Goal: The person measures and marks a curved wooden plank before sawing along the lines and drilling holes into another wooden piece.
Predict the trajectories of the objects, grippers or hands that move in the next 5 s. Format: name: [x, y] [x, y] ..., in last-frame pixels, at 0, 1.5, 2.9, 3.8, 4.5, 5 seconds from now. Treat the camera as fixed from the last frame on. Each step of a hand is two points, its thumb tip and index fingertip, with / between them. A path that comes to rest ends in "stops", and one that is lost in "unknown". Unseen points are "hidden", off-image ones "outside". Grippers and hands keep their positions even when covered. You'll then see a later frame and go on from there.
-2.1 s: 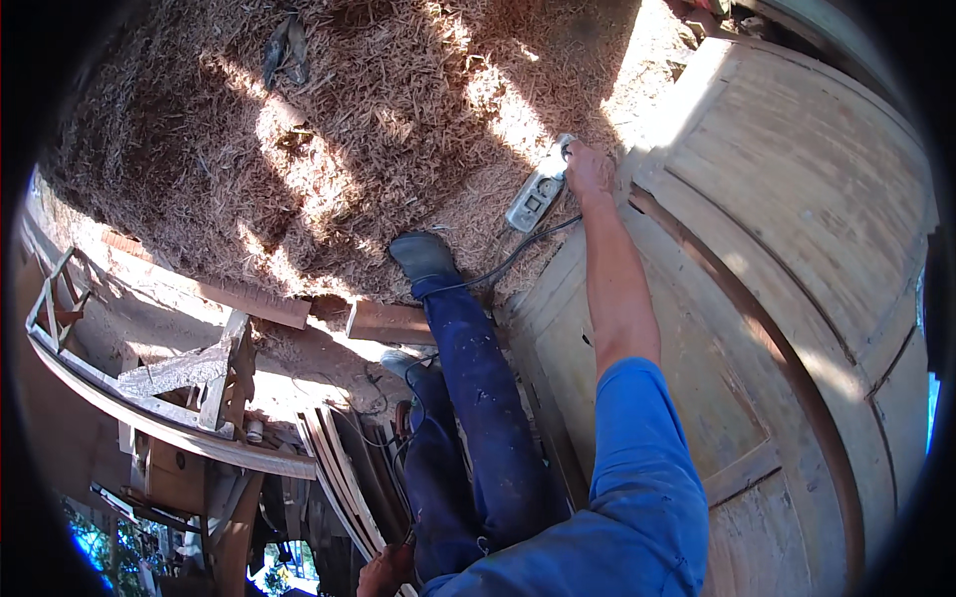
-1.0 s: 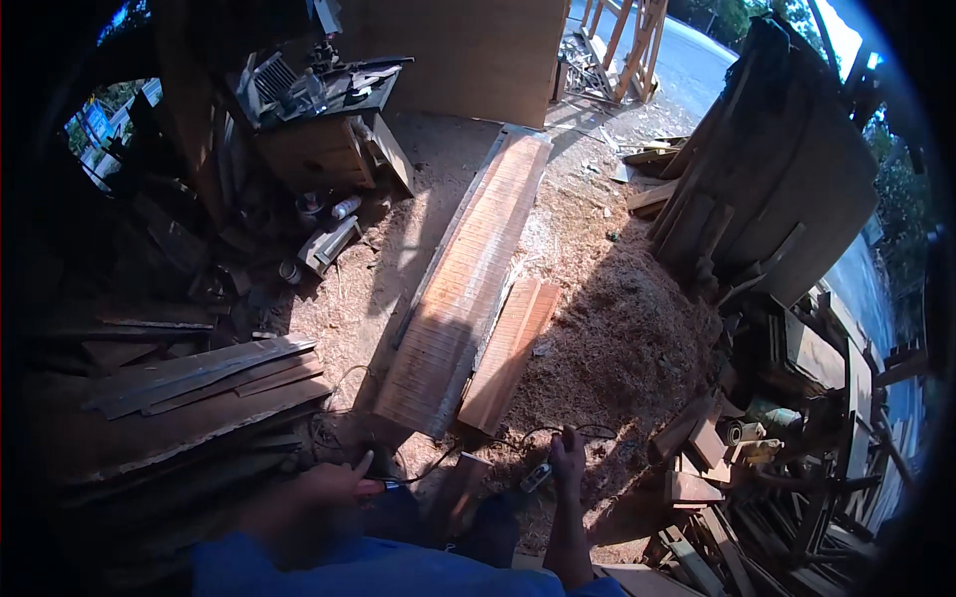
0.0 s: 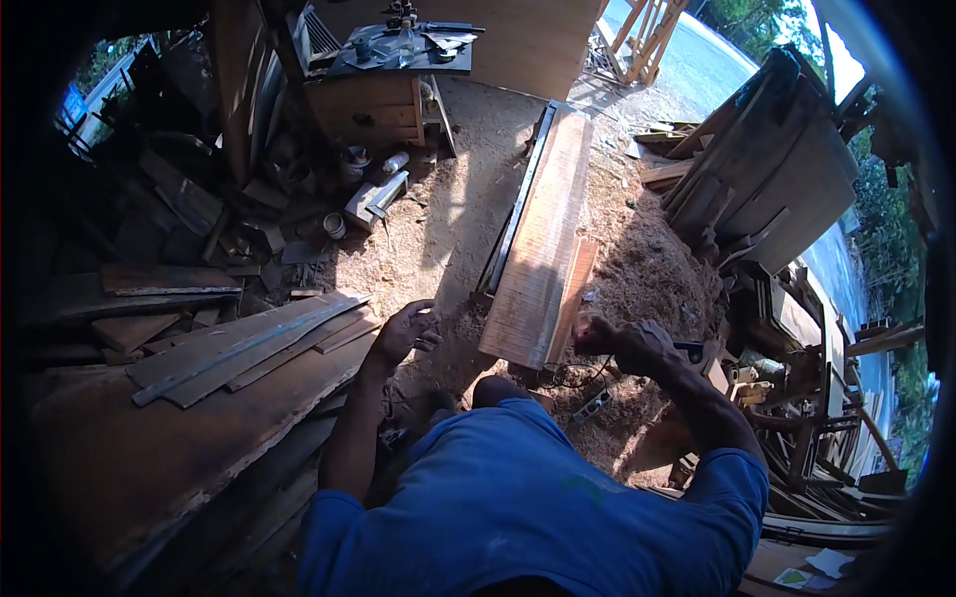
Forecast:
red electric drill: [600, 340] [600, 161] [584, 109] [584, 111] [578, 106] [586, 109]
left hand: [428, 318]/[432, 306] [538, 126]/[532, 131] [563, 122]/[567, 117] [565, 117]/[568, 113] [574, 113]/[579, 117] [575, 118]/[580, 121]
right hand: [615, 355]/[594, 327] [599, 164]/[600, 171] [586, 108]/[596, 110] [580, 104]/[589, 112] [580, 99]/[589, 102] [587, 98]/[595, 102]

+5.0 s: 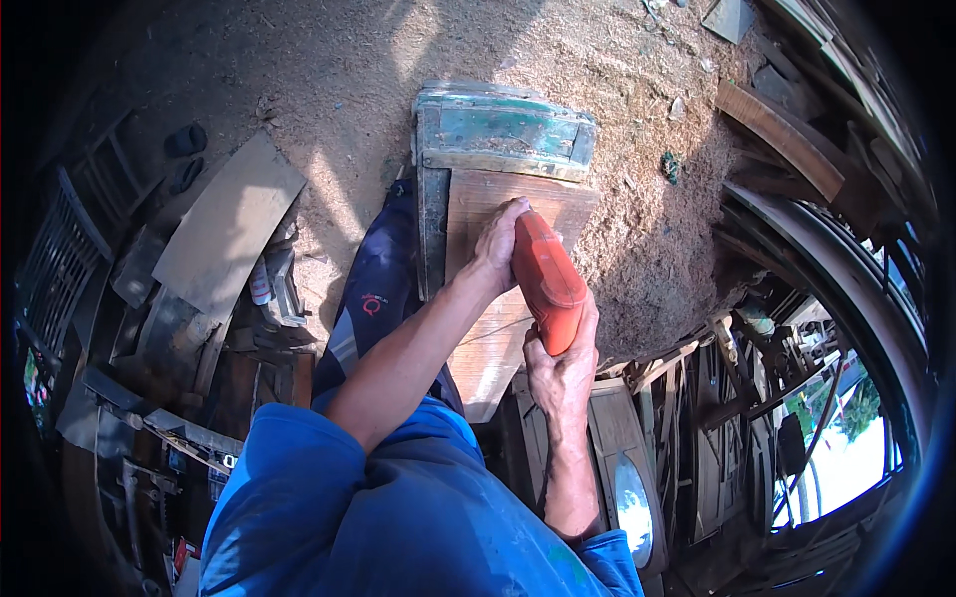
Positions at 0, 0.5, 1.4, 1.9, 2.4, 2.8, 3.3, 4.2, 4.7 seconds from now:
red electric drill: [547, 278] [524, 293] [520, 288] [527, 297] [527, 300] [532, 302] [515, 304] [511, 294] [515, 297]
left hand: [523, 198]/[539, 221] [524, 215]/[524, 218] [520, 210]/[522, 215] [526, 215]/[522, 217] [508, 219]/[505, 214] [491, 216]/[494, 173] [483, 204]/[481, 171] [500, 140]/[506, 109] [499, 150]/[508, 117]
right hand: [536, 338]/[586, 283] [506, 345]/[562, 310] [497, 343]/[554, 305] [499, 353]/[550, 320] [499, 360]/[555, 327] [507, 363]/[565, 327] [491, 367]/[545, 329] [492, 352]/[548, 304] [501, 360]/[550, 313]

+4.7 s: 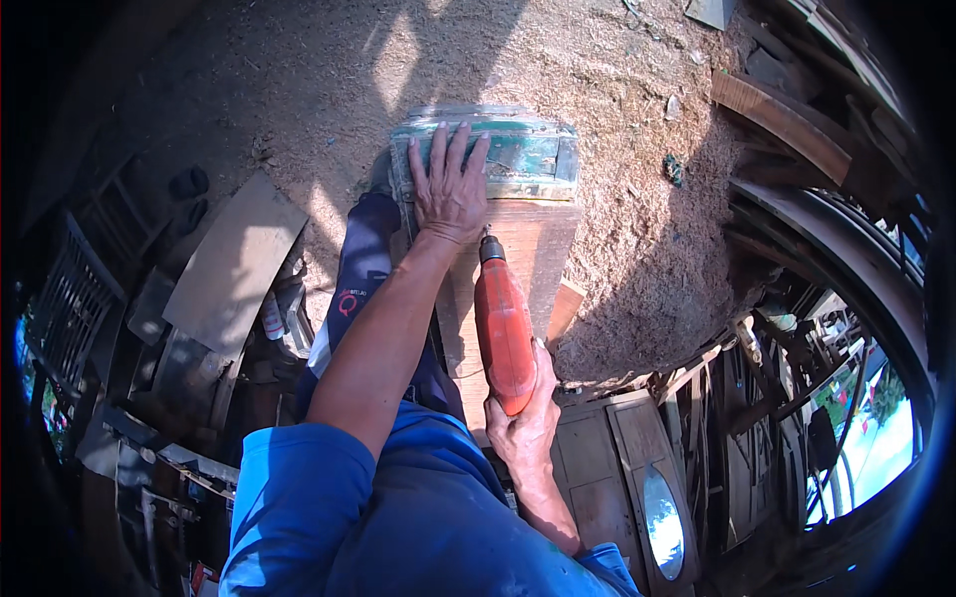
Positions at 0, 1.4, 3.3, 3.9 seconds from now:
right hand: [496, 394]/[542, 344] [495, 388]/[532, 340] [511, 383]/[532, 312] [517, 378]/[510, 301]

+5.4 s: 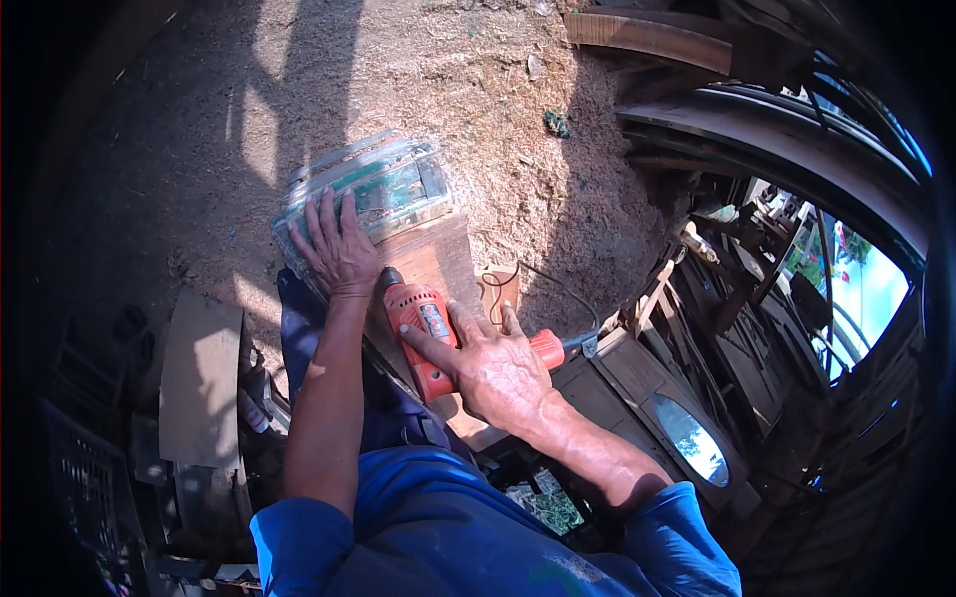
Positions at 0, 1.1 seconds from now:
red electric drill: [427, 334] [555, 252]
right hand: [461, 373]/[411, 325] [566, 290]/[557, 232]

